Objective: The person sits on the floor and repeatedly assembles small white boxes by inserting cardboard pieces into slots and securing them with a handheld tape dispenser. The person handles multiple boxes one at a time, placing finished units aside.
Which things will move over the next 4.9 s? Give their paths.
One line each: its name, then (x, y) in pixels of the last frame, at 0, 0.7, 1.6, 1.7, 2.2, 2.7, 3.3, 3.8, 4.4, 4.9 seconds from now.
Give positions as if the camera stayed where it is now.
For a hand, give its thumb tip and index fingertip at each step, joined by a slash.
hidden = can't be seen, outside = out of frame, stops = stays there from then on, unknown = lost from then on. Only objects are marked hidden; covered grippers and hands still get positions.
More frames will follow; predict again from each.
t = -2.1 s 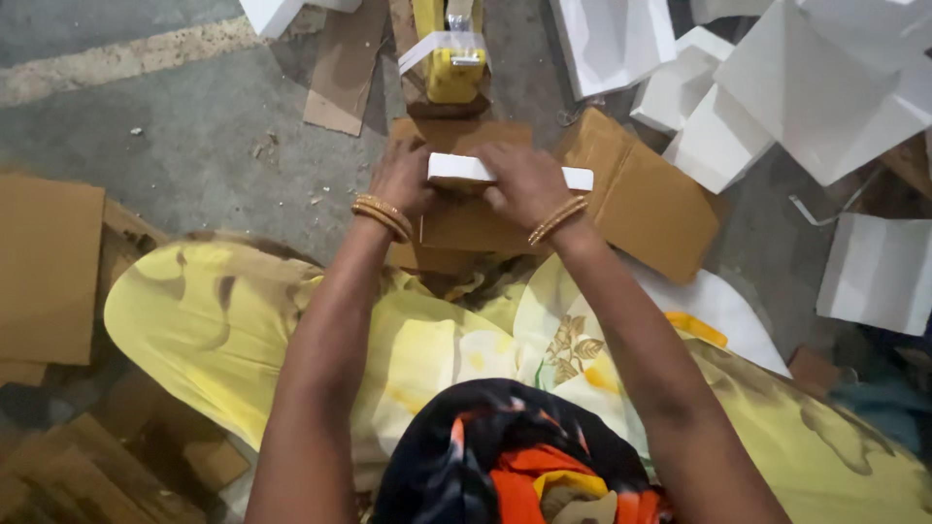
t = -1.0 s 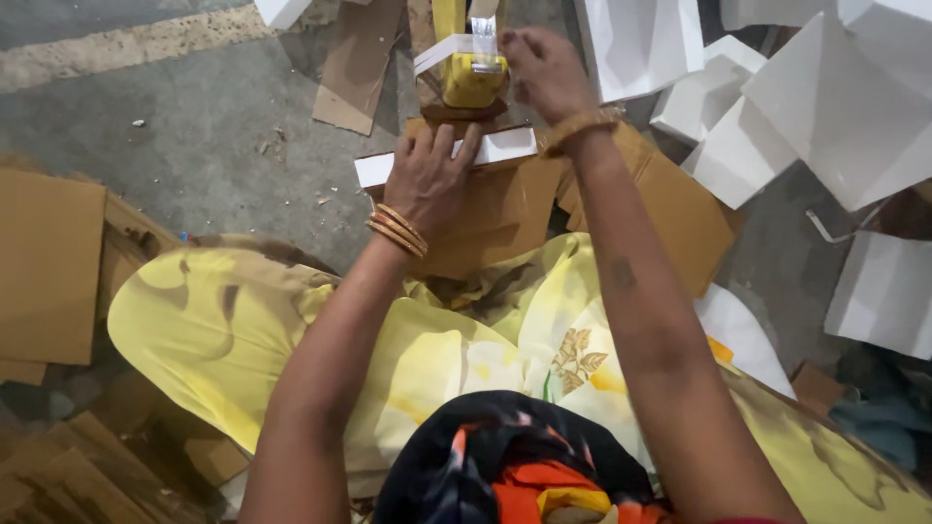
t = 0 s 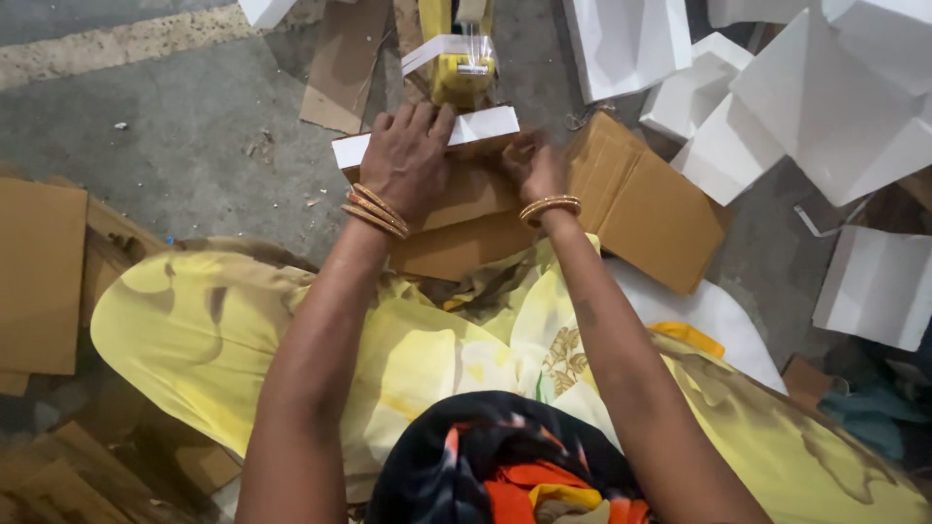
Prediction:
white foam corner piece with cardboard lining: (433, 163) (429, 163) (457, 188) (467, 186) (505, 183) (510, 168) (521, 162) (530, 165) (528, 164) (524, 201)
left hand: (441, 153)/(448, 108) (431, 155)/(454, 110) (457, 179)/(482, 144) (426, 162)/(445, 128) (458, 201)/(455, 150) (439, 161)/(459, 124) (456, 163)/(458, 120) (488, 163)/(467, 130) (453, 167)/(455, 125) (471, 200)/(455, 165)
right hand: (508, 154)/(520, 139) (478, 95)/(496, 36) (518, 203)/(508, 163) (542, 186)/(528, 143) (573, 155)/(551, 126) (498, 34)/(494, 42) (474, 181)/(471, 178) (488, 193)/(487, 191) (473, 97)/(488, 34) (475, 141)/(486, 100)

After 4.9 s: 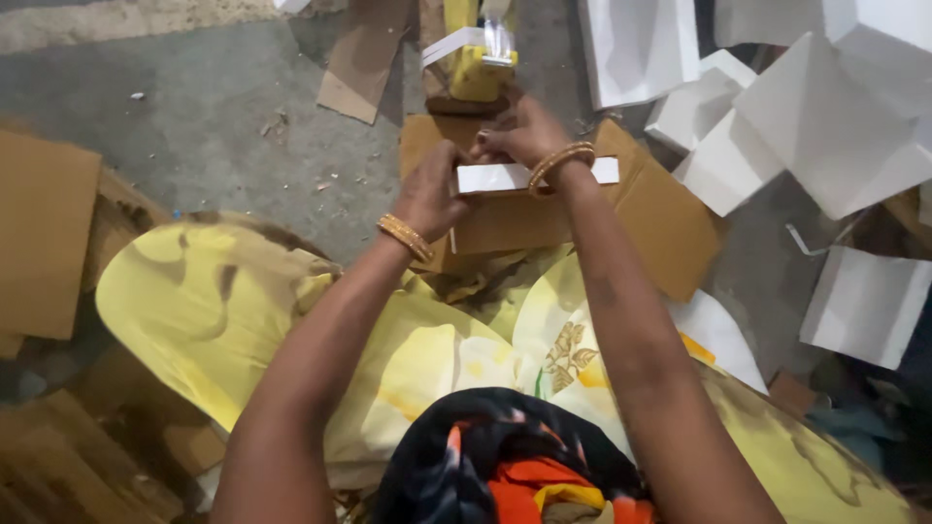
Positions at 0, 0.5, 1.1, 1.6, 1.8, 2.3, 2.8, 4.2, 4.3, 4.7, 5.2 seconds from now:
white foam corner piece: (291, 4) (291, 4) (291, 4) (291, 4) (291, 4) outside hidden hidden hidden hidden hidden
white foam corner piece: hidden hidden hidden hidden hidden hidden hidden (499, 238) (487, 243) (472, 236) (475, 175)
flat brown cardboard sheet: (459, 201) (459, 201) (459, 201) (459, 201) (459, 201) (468, 196) (469, 196) (479, 176) (480, 179) (488, 125) (488, 125)
left hand: (478, 194)/(466, 158) (474, 208)/(487, 159) (465, 208)/(456, 164) (450, 133)/(437, 113) (389, 31)/(370, 26) outside (322, 23)/outside (443, 170)/(444, 121) (452, 162)/(444, 133) (467, 224)/(457, 174) (463, 155)/(495, 112)
right hand: (485, 136)/(498, 97) (476, 138)/(492, 84) (586, 180)/(581, 148) (530, 27)/outside (473, 191)/(470, 136) (475, 246)/(470, 181) (541, 159)/(528, 133) (531, 232)/(528, 194) (524, 234)/(510, 199) (504, 219)/(518, 153) (524, 184)/(548, 125)

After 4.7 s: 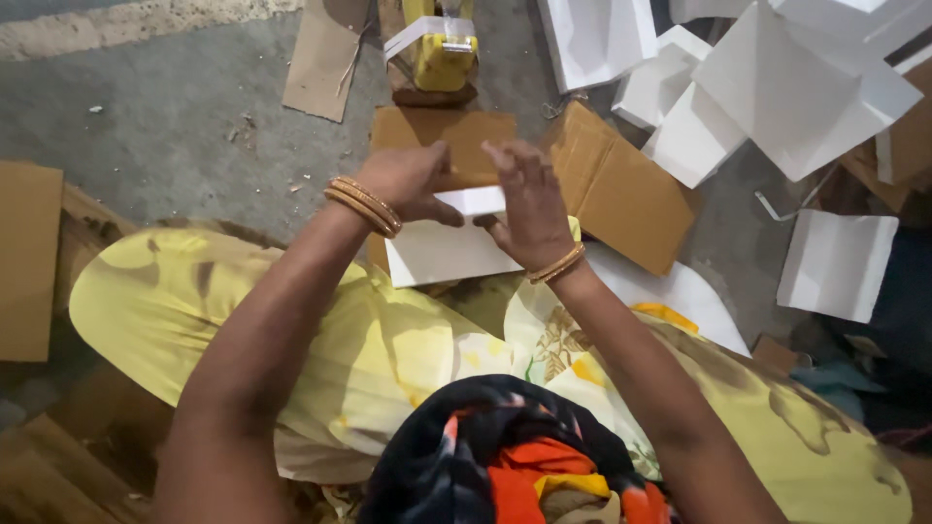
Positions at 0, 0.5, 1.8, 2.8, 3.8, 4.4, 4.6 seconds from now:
white foam corner piece: (454, 233) (454, 172) (445, 169) (455, 171) (452, 150) (460, 143) (464, 143)
creased brown cardboard insert: (619, 186) (619, 186) (619, 186) (637, 192) (450, 205) (459, 188) (458, 187)
left hand: (449, 221)/(437, 172) (440, 152)/(470, 107) (438, 160)/(435, 127) (444, 165)/(436, 131) (421, 165)/(432, 123) (419, 165)/(425, 83) (417, 168)/(396, 57)
right hand: (486, 214)/(494, 147) (504, 178)/(523, 117) (535, 164)/(558, 117) (677, 183)/(669, 152) (437, 230)/(429, 195) (512, 168)/(525, 129) (517, 166)/(528, 123)

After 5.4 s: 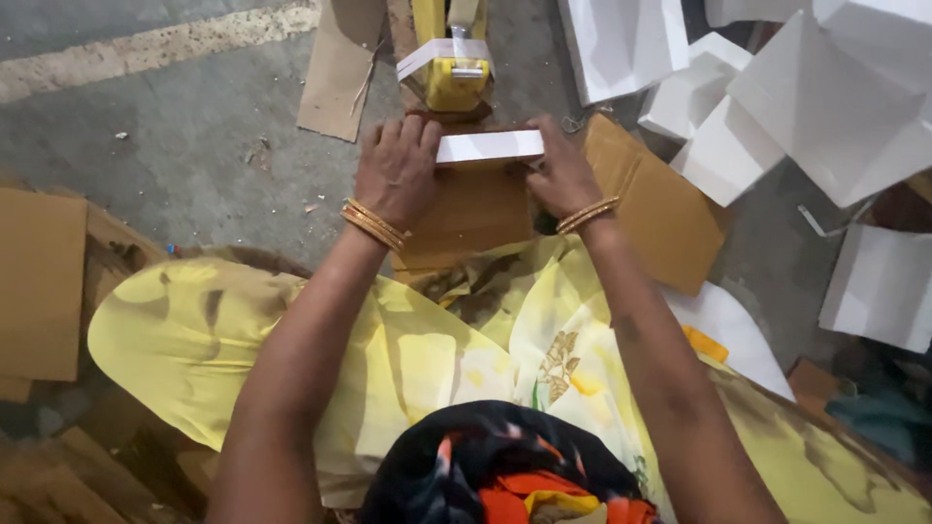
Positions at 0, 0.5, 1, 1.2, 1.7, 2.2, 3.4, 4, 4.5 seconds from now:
white foam corner piece: (459, 148) (405, 146) (407, 147) (407, 141) (407, 142) (409, 147) (440, 158) (503, 155) (508, 151)
creased brown cardboard insert: (454, 201) (420, 191) (420, 192) (419, 187) (422, 190) (422, 192) (438, 210) (492, 201) (492, 197)
left hand: (427, 152)/(431, 135) (408, 161)/(406, 123) (405, 151)/(405, 125) (407, 150)/(404, 122) (407, 165)/(403, 126) (395, 150)/(406, 125) (437, 163)/(451, 143) (434, 173)/(438, 137) (452, 166)/(445, 136)
right hand: (528, 172)/(530, 128) (498, 174)/(489, 124) (470, 47)/(470, 60) (479, 166)/(478, 161) (485, 159)/(496, 157) (488, 115)/(501, 60) (501, 193)/(501, 151) (511, 58)/(502, 56) (463, 196)/(459, 187)

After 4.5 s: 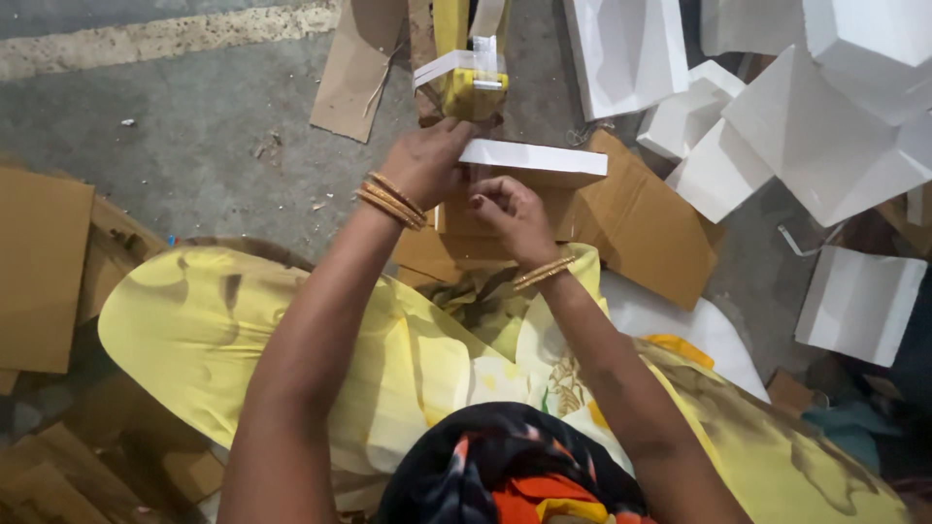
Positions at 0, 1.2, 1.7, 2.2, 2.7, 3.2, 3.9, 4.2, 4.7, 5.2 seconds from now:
white foam corner piece: (529, 159) (533, 157) (528, 188) (529, 190) (517, 140) (446, 153) (441, 155) (443, 150) stops
creased brown cardboard insert: (510, 201) (515, 204) (516, 226) (515, 230) (520, 191) (467, 202) (451, 201) (454, 197) (455, 197) (450, 190)
left hand: (473, 168)/(470, 138) (458, 170)/(463, 137) (466, 203)/(468, 154) (465, 205)/(471, 165) (491, 184)/(466, 116) (463, 160)/(472, 125) (457, 166)/(465, 135) (457, 159)/(465, 128) (458, 163)/(468, 127) (447, 157)/(468, 118)
right hand: (480, 198)/(476, 189) (482, 120)/(519, 54) (484, 153)/(499, 96) (481, 149)/(494, 122) (559, 180)/(567, 137) (541, 215)/(539, 188) (511, 157)/(510, 161) (501, 180)/(496, 179) (516, 177)/(522, 168) (499, 111)/(515, 50)

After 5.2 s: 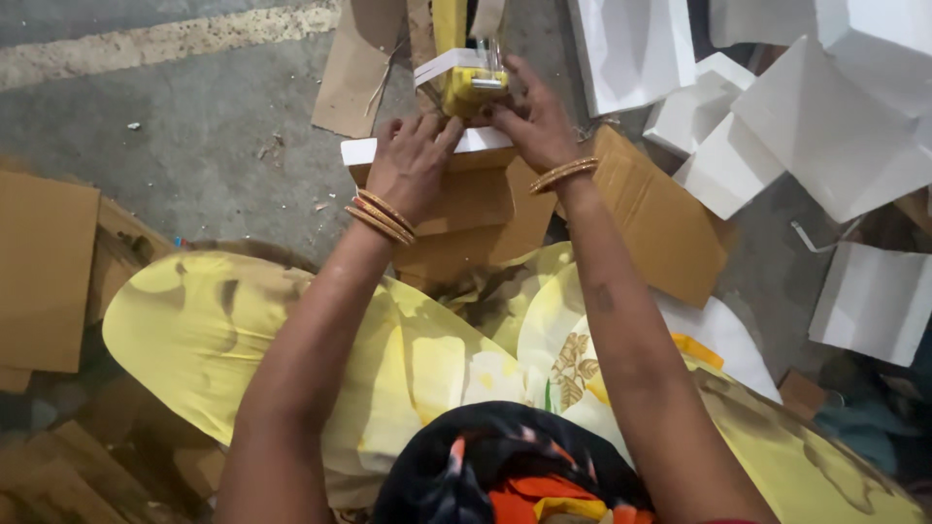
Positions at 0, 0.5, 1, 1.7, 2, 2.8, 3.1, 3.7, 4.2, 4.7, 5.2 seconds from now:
white foam corner piece: (430, 147) (456, 177) (458, 173) (514, 171) (525, 169) (532, 163) (530, 168) (529, 184) (532, 183) (510, 188) (202, 104)
creased brown cardboard insert: (441, 192) (455, 220) (456, 223) (504, 213) (508, 211) (516, 208) (516, 212) (522, 227) (523, 227) (511, 230) (151, 243)
left hand: (437, 160)/(456, 119) (463, 191)/(485, 163) (465, 187)/(482, 159) (446, 176)/(456, 148) (450, 167)/(457, 146) (461, 177)/(464, 137) (464, 181)/(460, 145) (465, 208)/(453, 166) (461, 213)/(471, 171) (457, 220)/(447, 172) (443, 219)/(441, 165)
right hand: (487, 110)/(500, 48) (515, 170)/(509, 134) (524, 203)/(516, 167) (498, 57)/(493, 64) (482, 192)/(480, 186) (493, 190)/(497, 181) (482, 122)/(501, 68) (469, 153)/(481, 119) (476, 150)/(481, 125) (565, 202)/(567, 168) (540, 154)/(539, 98)

